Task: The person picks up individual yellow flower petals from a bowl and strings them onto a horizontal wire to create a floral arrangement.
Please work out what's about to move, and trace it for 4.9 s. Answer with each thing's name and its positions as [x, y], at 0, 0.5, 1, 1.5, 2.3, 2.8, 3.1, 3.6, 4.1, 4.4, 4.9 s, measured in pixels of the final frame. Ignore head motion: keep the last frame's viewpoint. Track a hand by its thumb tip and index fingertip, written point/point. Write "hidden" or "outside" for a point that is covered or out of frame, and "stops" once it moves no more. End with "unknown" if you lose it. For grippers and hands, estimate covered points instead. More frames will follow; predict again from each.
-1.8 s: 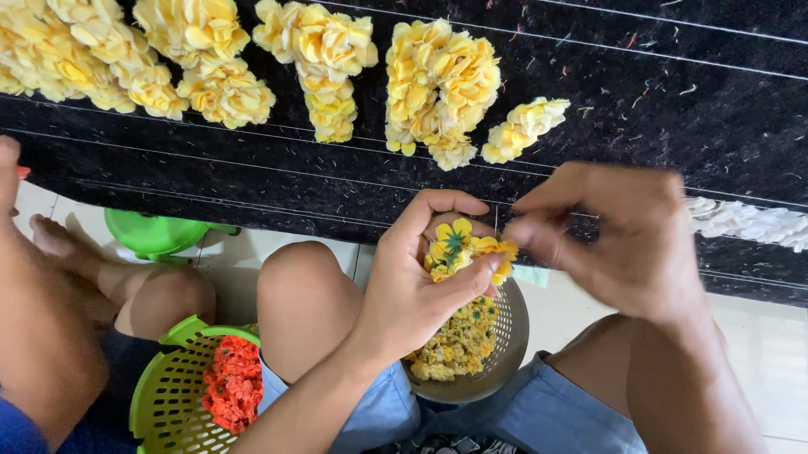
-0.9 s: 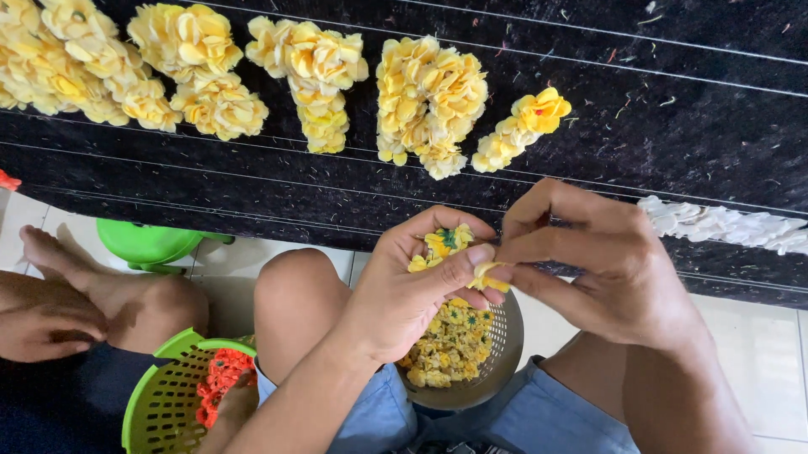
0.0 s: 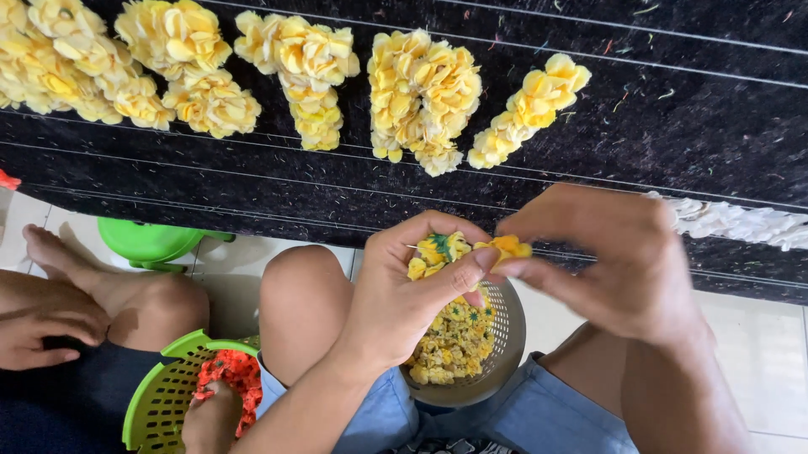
bunch of yellow flowers: [442, 256] [461, 260] [470, 259] [471, 249] [452, 243] [461, 237] [443, 226] [458, 248] [458, 252] hidden hidden
deep yellow flower: [508, 250] [532, 186] [530, 158] hidden hidden hidden hidden hidden hidden hidden hidden
pale yellow flower: hidden hidden [514, 261] [546, 202] [519, 151] [519, 151] hidden hidden hidden hidden hidden
deep yellow flower: hidden hidden hidden [514, 219] [508, 231] [531, 134] [527, 142] [527, 142] hidden hidden hidden
yellow flower: hidden hidden hidden hidden hidden [500, 237] [538, 199] [523, 156] stops
yellow flower: hidden hidden hidden hidden hidden hidden hidden [504, 231] [545, 129] [543, 132] hidden
yellow flower: hidden hidden hidden hidden hidden hidden hidden hidden [511, 254] [510, 233] [546, 124]
yellow flower: hidden hidden hidden hidden hidden hidden hidden hidden hidden [442, 246] [479, 249]
left hand: [490, 258]/[486, 249] [490, 254]/[497, 232] [504, 244]/[497, 260] [495, 223]/[494, 223] [500, 232]/[493, 232] [489, 233]/[503, 217] [486, 225]/[484, 193] [498, 239]/[504, 226] [494, 235]/[496, 237] [500, 238]/[492, 230] [497, 245]/[514, 252]
right hand: [511, 245]/[525, 223] [535, 181]/[537, 174] [499, 282]/[503, 256] [550, 197]/[543, 188] [514, 223]/[531, 207] [522, 142]/[544, 154] [527, 202]/[529, 195] [514, 182]/[549, 180] [539, 136]/[556, 133] [507, 250]/[511, 234] [533, 129]/[545, 124]

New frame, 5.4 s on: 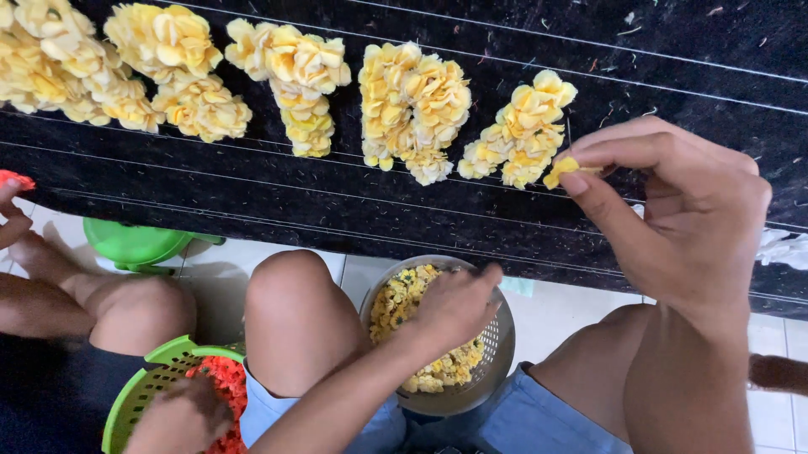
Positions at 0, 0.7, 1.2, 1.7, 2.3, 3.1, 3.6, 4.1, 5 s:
yellow flower: [562, 170] [545, 115] [545, 138] hidden hidden hidden hidden hidden hidden
yellow flower: hidden hidden [498, 260] [582, 169] [559, 124] [553, 101] stops
small cream-yellow flower: hidden hidden hidden hidden hidden [522, 237] [501, 244] [506, 302] [517, 165]
left hand: [483, 309]/[496, 287] [453, 357]/[459, 355] [485, 256]/[484, 253] [466, 200]/[534, 148] [461, 218]/[525, 148] [474, 226]/[494, 192] [475, 267]/[485, 240] [489, 267]/[492, 283] [442, 232]/[450, 232]
right hand: [561, 174]/[574, 165] [538, 114]/[570, 112] [497, 265]/[496, 261] [594, 156]/[586, 137] [567, 120]/[587, 111] [524, 235]/[526, 229] [506, 244]/[503, 236] [516, 302]/[507, 300] [514, 173]/[521, 170]

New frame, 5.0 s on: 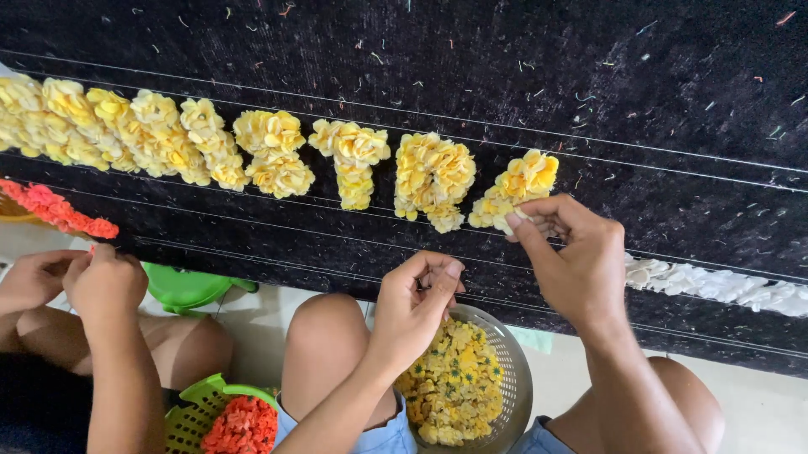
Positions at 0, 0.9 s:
small cream-yellow flower: [515, 218] [480, 207]
left hand: [456, 272]/[463, 273] [472, 264]/[478, 220]
right hand: [512, 224]/[517, 222] [544, 229]/[535, 224]

